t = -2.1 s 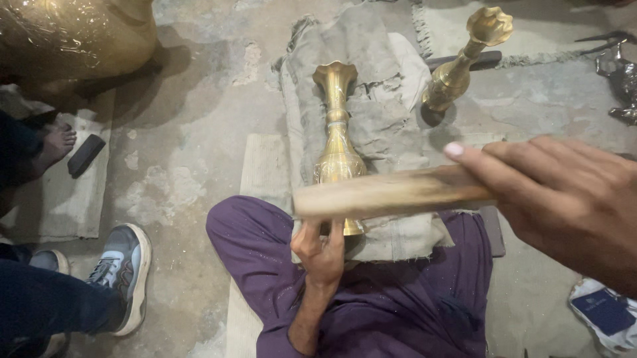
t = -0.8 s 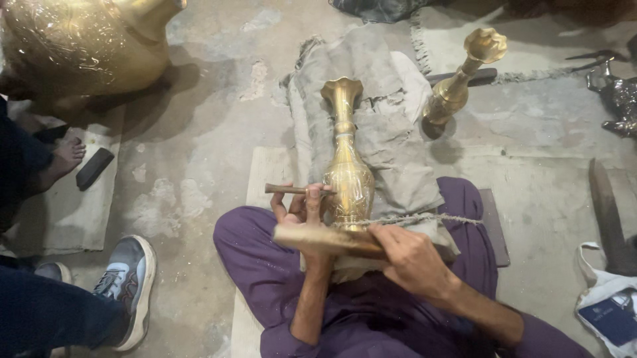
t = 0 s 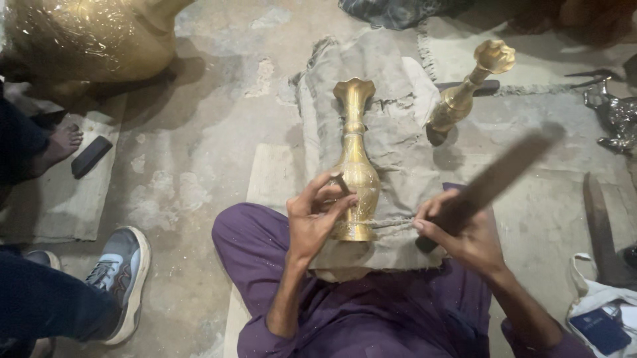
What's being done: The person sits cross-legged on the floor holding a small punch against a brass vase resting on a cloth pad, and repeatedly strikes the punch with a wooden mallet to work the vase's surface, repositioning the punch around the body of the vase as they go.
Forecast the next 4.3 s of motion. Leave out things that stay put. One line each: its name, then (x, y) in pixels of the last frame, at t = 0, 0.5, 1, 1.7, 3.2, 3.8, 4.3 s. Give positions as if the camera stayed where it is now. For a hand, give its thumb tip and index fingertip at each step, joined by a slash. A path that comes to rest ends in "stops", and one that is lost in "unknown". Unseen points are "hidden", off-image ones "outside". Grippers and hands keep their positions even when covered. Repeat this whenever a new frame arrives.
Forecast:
flat wooden mallet stick: (488, 187) (444, 169) (454, 139) (446, 152) (446, 158) (456, 162) (459, 162)
small metal punch: (344, 188) (356, 180) (355, 181) (357, 181) (358, 183) (362, 182) (365, 182)
left hand: (352, 199)/(339, 168) (362, 194)/(351, 164) (362, 197)/(351, 165) (364, 197)/(352, 167) (361, 196)/(352, 166) (363, 196)/(357, 167) (366, 198)/(361, 167)
right hand: (419, 228)/(428, 218) (464, 204)/(462, 157) (495, 181)/(485, 125) (501, 172)/(481, 138) (496, 174)/(472, 144) (506, 173)/(481, 143) (504, 174)/(485, 144)

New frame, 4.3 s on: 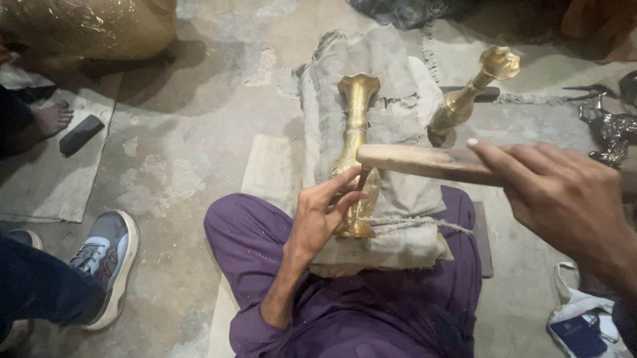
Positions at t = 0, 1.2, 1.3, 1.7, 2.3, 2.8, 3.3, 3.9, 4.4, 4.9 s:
flat wooden mallet stick: (456, 166) (461, 168) (483, 149) (487, 152) (467, 161) (463, 162) (454, 159) (453, 155) (447, 161) (459, 150)
right hand: (499, 181)/(483, 150) (513, 190)/(494, 151) (510, 184)/(508, 137) (518, 185)/(507, 138) (518, 174)/(494, 141) (519, 175)/(486, 142) (509, 163)/(474, 138) (504, 162)/(477, 133) (506, 159)/(478, 130) (496, 167)/(481, 148)

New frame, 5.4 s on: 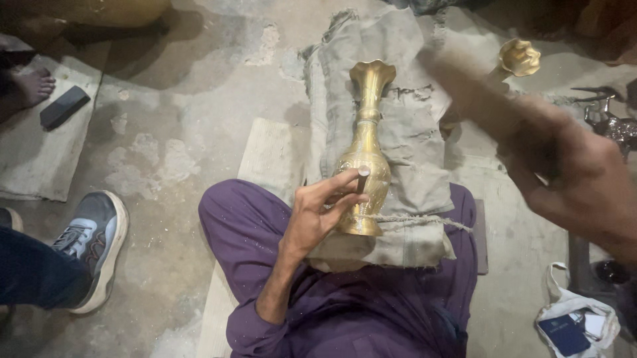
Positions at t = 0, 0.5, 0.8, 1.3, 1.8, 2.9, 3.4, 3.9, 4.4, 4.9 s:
flat wooden mallet stick: (493, 111) (476, 129) (453, 163) (462, 144) (488, 122) (459, 187) (461, 194) (444, 180) (454, 154) (465, 168)
small metal punch: (361, 183) (361, 184) (361, 186) (360, 186) (358, 188) (348, 193) (350, 184) (359, 185) stops
left hand: (358, 198)/(360, 167) (358, 199)/(358, 170) (359, 200)/(359, 171) (358, 202)/(358, 172) (358, 204)/(357, 175) (346, 200)/(350, 183) (355, 201)/(349, 169) (358, 200)/(358, 170) (354, 197)/(355, 168) (356, 200)/(356, 174)
right hand: (508, 156)/(515, 101) (506, 170)/(480, 142) (522, 172)/(481, 145) (504, 168)/(486, 142) (506, 166)/(503, 115) (508, 196)/(477, 170) (415, 239)/(417, 224) (475, 207)/(456, 166) (494, 187)/(482, 152) (497, 188)/(491, 151)

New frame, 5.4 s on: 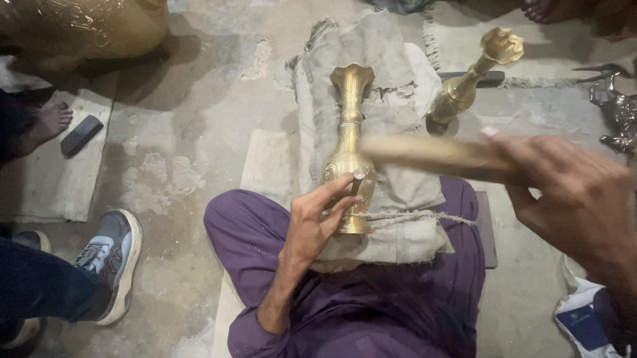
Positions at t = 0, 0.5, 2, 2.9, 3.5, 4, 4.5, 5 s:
flat wooden mallet stick: (458, 160) (452, 166) (462, 181) (490, 166) (450, 187) (459, 191) (469, 189) (471, 197)
small metal punch: (356, 186) (356, 188) (357, 192) (378, 176) (381, 181) (383, 187) (380, 183) (383, 188)
left hand: (356, 202)/(355, 173) (356, 200)/(353, 172) (354, 202)/(358, 182) (366, 195)/(379, 164) (365, 198)/(382, 169) (366, 203)/(389, 176) (365, 199)/(379, 169) (366, 204)/(386, 178)
right hand: (503, 177)/(492, 138) (503, 174)/(489, 148) (509, 188)/(491, 165) (459, 216)/(473, 200) (480, 207)/(486, 188) (477, 213)/(485, 195) (491, 214)/(493, 187) (486, 213)/(493, 190)

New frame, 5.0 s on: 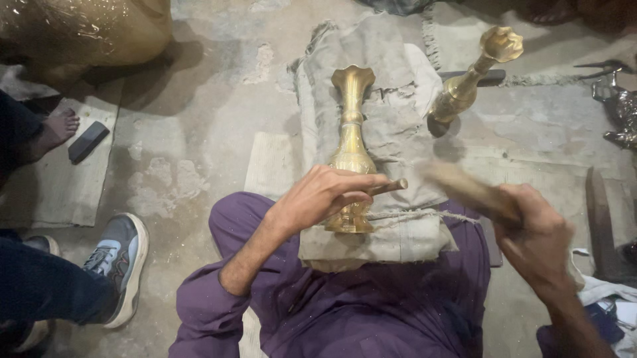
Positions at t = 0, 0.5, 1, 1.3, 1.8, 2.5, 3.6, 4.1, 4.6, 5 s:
flat wooden mallet stick: (475, 195) (466, 195) (465, 196) (468, 201) (469, 199) (504, 198) (350, 236) (351, 236) (512, 174) (461, 176)
small metal punch: (386, 188) (385, 188) (387, 190) (388, 193) (386, 191) (388, 193) (312, 178) (320, 174) (363, 186) (368, 188)
left hand: (369, 204)/(389, 177) (367, 204)/(388, 176) (370, 206)/(390, 179) (367, 207)/(387, 185) (371, 206)/(389, 181) (371, 208)/(390, 185) (324, 184)/(305, 169) (331, 181)/(317, 164) (355, 201)/(363, 172) (357, 203)/(369, 174)
right hand: (490, 211)/(496, 188) (497, 216)/(496, 195) (492, 211)/(494, 192) (496, 221)/(499, 197) (502, 211)/(504, 193) (508, 215)/(514, 197) (396, 251)/(384, 223) (398, 251)/(386, 220) (422, 223)/(430, 214) (439, 219)/(450, 195)

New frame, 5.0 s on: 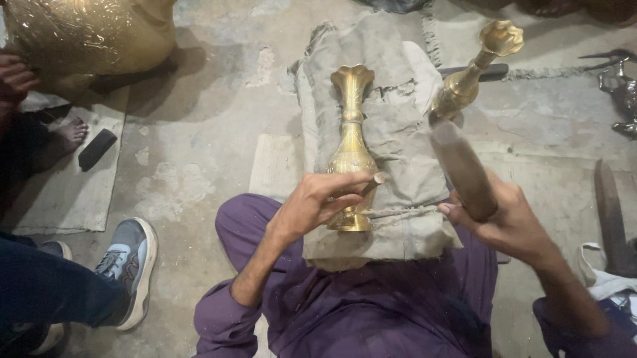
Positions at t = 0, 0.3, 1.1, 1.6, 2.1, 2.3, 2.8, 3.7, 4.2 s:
flat wooden mallet stick: (464, 172) (435, 180) (447, 177) (452, 177) (454, 177) (486, 168) (500, 175) (457, 176) (463, 183)
right hand: (443, 215)/(453, 191) (460, 204)/(474, 181) (492, 200)/(489, 168) (499, 195)/(496, 163) (507, 192)/(503, 162) (505, 200)/(502, 170) (503, 200)/(501, 169) (510, 188)/(511, 159) (523, 200)/(516, 166)

